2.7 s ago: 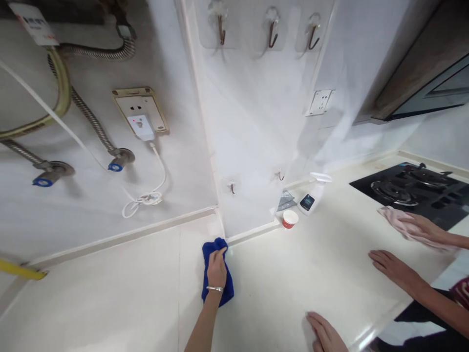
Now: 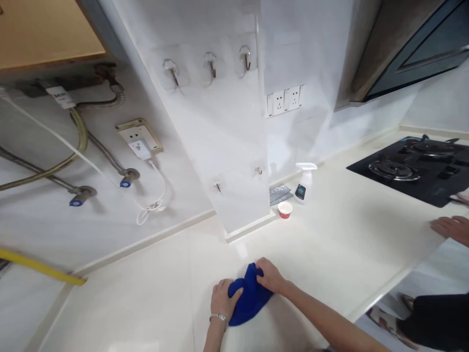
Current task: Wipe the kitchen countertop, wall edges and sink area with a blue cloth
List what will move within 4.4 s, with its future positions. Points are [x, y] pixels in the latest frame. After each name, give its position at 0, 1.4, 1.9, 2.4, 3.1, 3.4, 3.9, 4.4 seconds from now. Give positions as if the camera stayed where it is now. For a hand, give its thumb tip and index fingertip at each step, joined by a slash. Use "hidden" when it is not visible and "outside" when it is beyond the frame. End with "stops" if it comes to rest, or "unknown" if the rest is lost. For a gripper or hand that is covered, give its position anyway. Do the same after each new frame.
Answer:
blue cloth: [248, 295] [249, 237] [251, 230] [232, 245] [233, 249] [258, 233] [240, 247] [226, 270]
left hand: [240, 288]/[236, 286] [236, 233]/[231, 234] [202, 260]/[193, 256] [201, 267]/[188, 262] [198, 265]/[187, 262] stops
right hand: [259, 276]/[256, 271] [266, 222]/[264, 218] [259, 220]/[264, 216] [232, 235]/[234, 233] [237, 235]/[235, 231] [265, 220]/[266, 216] [243, 234]/[244, 227] [228, 257]/[221, 251]

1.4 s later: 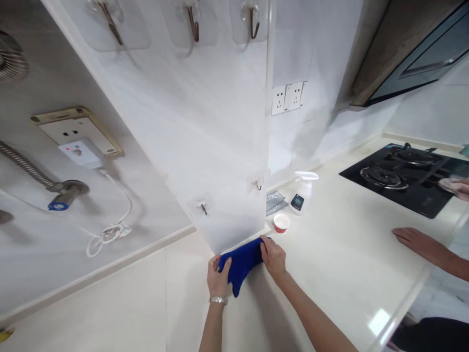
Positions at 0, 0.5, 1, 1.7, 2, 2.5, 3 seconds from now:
blue cloth: [241, 262] [244, 252] [221, 274] [222, 279] [252, 255] [230, 275] [213, 306]
left hand: [226, 259]/[220, 258] [182, 295]/[170, 289] [180, 304]/[163, 298] [177, 302]/[162, 297] stops
right hand: [262, 243]/[258, 237] [253, 240]/[258, 233] [220, 261]/[223, 257] [227, 260]/[225, 254] [259, 239]/[260, 233] [234, 259]/[235, 249] [215, 288]/[207, 280]

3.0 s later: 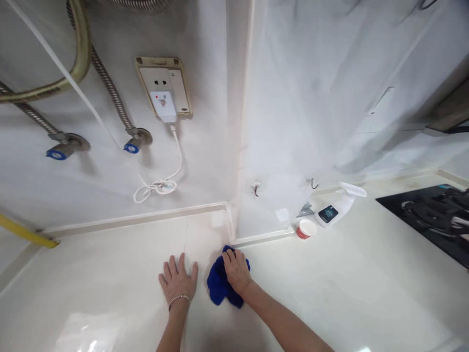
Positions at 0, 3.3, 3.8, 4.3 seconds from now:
blue cloth: [225, 279] [264, 281] [215, 230] [206, 235]
right hand: [229, 263]/[224, 254] [266, 292]/[259, 273] [216, 237]/[213, 226] [204, 245]/[202, 233]

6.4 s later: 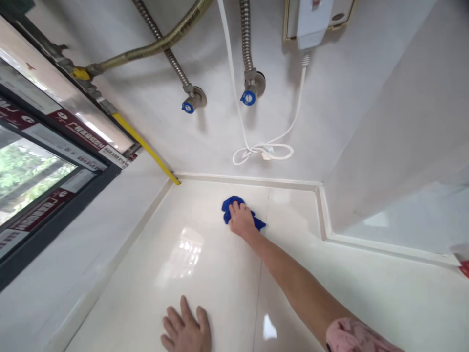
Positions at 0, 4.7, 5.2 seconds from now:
blue cloth: [239, 212] outside outside
right hand: [231, 220]/[231, 206] outside outside

